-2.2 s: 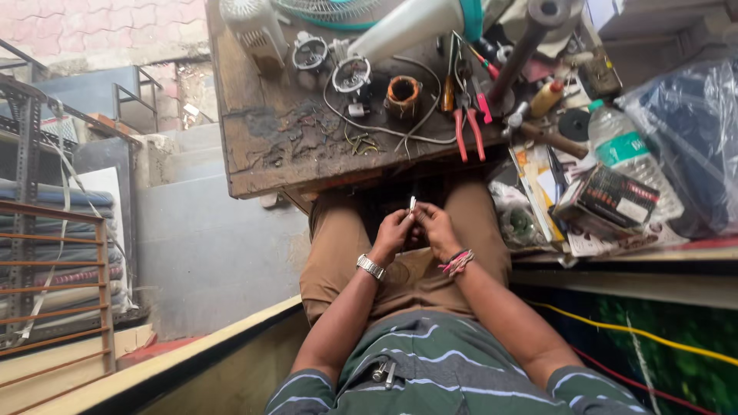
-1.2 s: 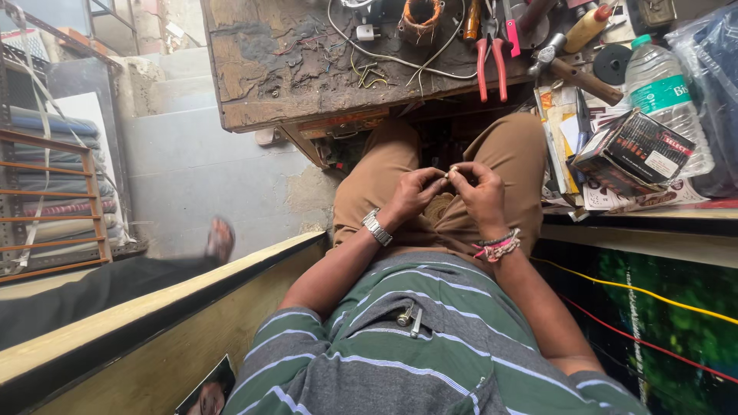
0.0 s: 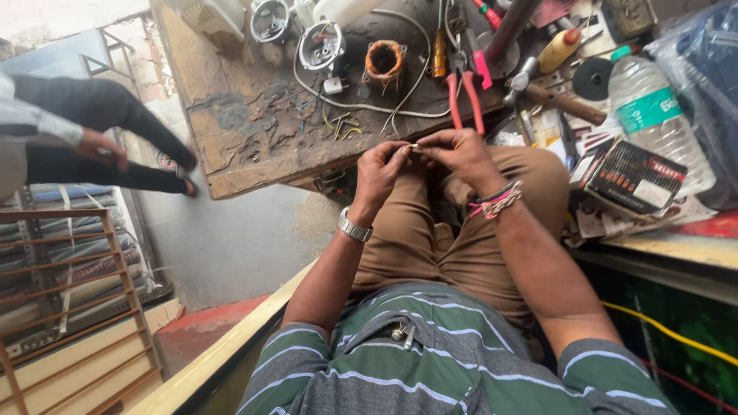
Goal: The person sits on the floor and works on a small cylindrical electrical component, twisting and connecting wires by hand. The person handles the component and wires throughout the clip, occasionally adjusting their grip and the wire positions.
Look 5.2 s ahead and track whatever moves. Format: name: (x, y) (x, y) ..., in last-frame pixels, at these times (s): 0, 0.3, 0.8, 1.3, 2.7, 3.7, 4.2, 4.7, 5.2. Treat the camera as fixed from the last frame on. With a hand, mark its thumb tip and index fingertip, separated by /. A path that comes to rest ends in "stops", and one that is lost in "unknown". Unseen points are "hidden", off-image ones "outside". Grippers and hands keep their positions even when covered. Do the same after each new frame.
bunch of short wires with white sleeves: (413, 148) (414, 151) (454, 162) (443, 150) (451, 95) (461, 70) (422, 100) (436, 79) (440, 75)
left hand: (406, 151)/(409, 146) (411, 159)/(412, 155) (447, 169)/(446, 163) (437, 155)/(436, 150) (431, 99)/(433, 97) (437, 77)/(438, 58) (426, 72)/(432, 64) (434, 78)/(439, 75) (436, 69)/(439, 70)
right hand: (427, 151)/(420, 144) (426, 159)/(420, 151) (470, 164)/(468, 156) (460, 150)/(455, 142) (465, 97)/(467, 89) (484, 84)/(477, 79) (469, 80)/(465, 73) (446, 70)/(445, 65) (456, 67)/(451, 63)

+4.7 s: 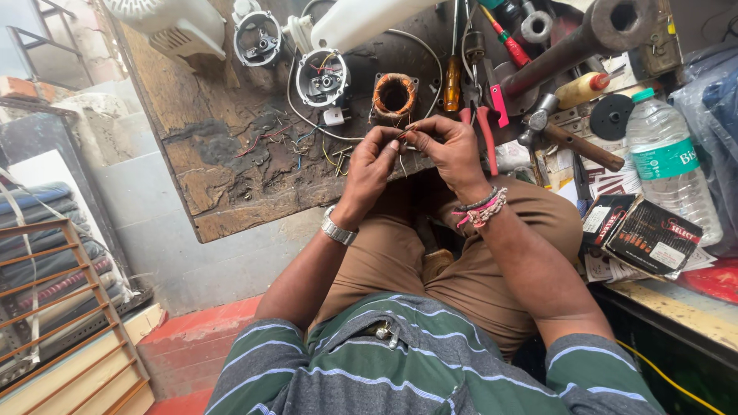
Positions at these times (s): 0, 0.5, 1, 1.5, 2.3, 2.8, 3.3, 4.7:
copper-wound motor stator: (393, 97) (393, 97) (393, 97) (393, 97) (393, 97) (400, 109) (408, 101) (407, 98)
bunch of short wires with white sleeves: (401, 143) (405, 140) (381, 146) (371, 144) (364, 132) (388, 142) hidden hidden
left hand: (399, 143)/(404, 138) (399, 138)/(403, 135) (386, 145)/(387, 145) (373, 144)/(376, 141) (365, 128)/(366, 133) (398, 143)/(399, 146) (419, 117)/(415, 113) (417, 116)/(413, 112)
right hand: (410, 135)/(409, 129) (419, 131)/(414, 126) (417, 150)/(420, 125) (416, 147)/(419, 130) (430, 120)/(432, 108) (442, 97)/(441, 81) (446, 121)/(451, 103) (431, 121)/(435, 105)

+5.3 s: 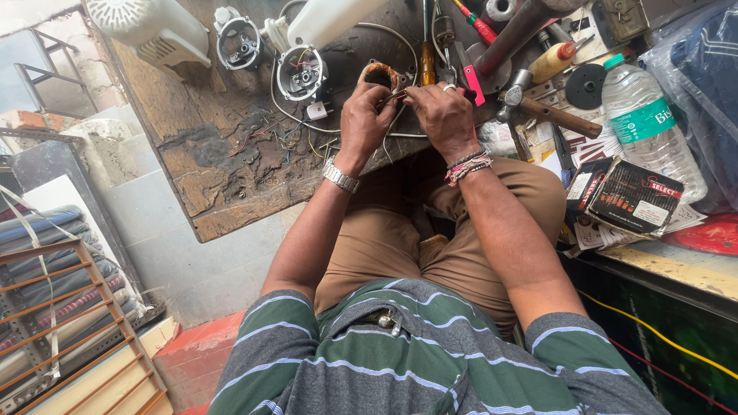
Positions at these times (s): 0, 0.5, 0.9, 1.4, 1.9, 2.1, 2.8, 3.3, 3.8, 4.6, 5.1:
right hand: (406, 102)/(410, 89) (409, 105)/(428, 90) (407, 99)/(409, 91) (409, 107)/(415, 91) (407, 111)/(421, 96) (406, 107)/(412, 95) (407, 106)/(412, 98) (405, 113)/(417, 101) (408, 108)/(417, 102) (411, 108)/(415, 94) (408, 91)/(405, 104)

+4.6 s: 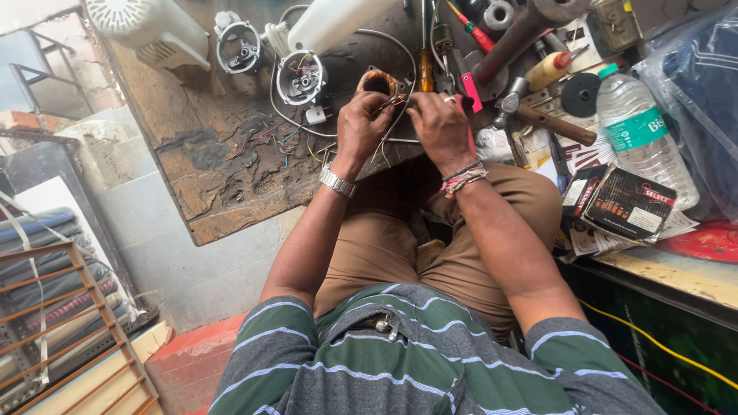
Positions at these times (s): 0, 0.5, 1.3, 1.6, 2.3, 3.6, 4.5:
right hand: (411, 112)/(415, 99) (408, 96)/(405, 109) (411, 103)/(405, 111) (409, 116)/(417, 106) (413, 101)/(407, 112) (408, 112)/(411, 102) (404, 108)/(410, 106)

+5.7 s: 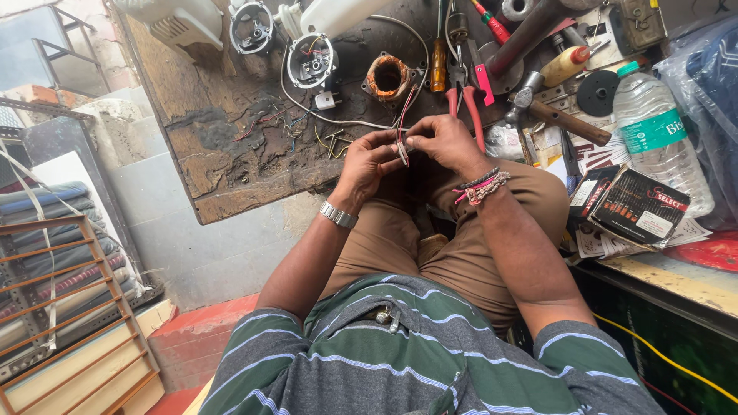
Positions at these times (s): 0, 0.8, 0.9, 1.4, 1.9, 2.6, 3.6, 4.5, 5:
bunch of short wires with white sleeves: (402, 150) (406, 157) (408, 159) (411, 164) hidden hidden hidden (408, 169) (396, 172)
left hand: (395, 144)/(398, 134) (405, 149)/(404, 146) (409, 153)/(408, 149) (412, 158)/(413, 153) (403, 95)/(405, 81) (408, 98)/(418, 79) (405, 112)/(402, 116) (419, 143)/(420, 144) (401, 147)/(405, 147)
right hand: (409, 141)/(409, 134) (412, 135)/(415, 133) (414, 130)/(416, 129) (421, 97)/(418, 94) (419, 96)/(415, 92) (419, 97)/(416, 91) (416, 94)/(416, 89) (412, 95)/(409, 89) (405, 95)/(411, 92)

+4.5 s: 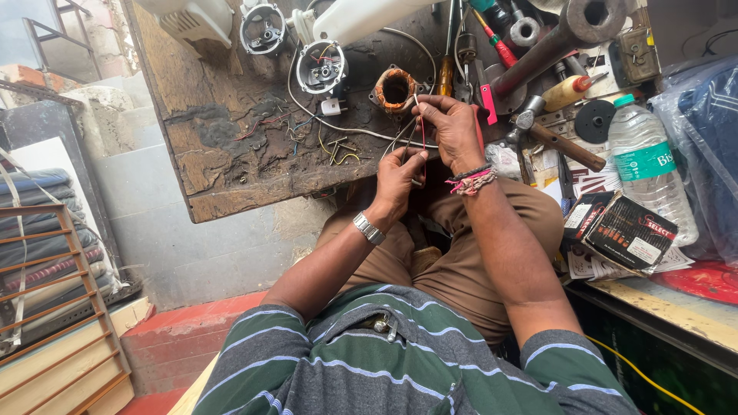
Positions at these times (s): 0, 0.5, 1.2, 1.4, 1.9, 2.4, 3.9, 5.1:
bunch of short wires with white sleeves: (413, 178) (400, 180) (368, 163) (370, 162) (388, 159) (397, 159) (393, 125) (405, 127)
left hand: (425, 152)/(426, 154) (408, 155)/(411, 156) (362, 143)/(369, 136) (365, 144)/(368, 130) (389, 151)/(399, 144) (394, 144)/(399, 140) (392, 123)/(392, 120) (400, 128)/(400, 124)
right hand: (422, 106)/(420, 99) (415, 105)/(421, 103) (432, 126)/(438, 120) (421, 129)/(425, 121) (409, 134)/(407, 129) (409, 138)/(407, 134) (426, 124)/(430, 114) (416, 135)/(423, 131)

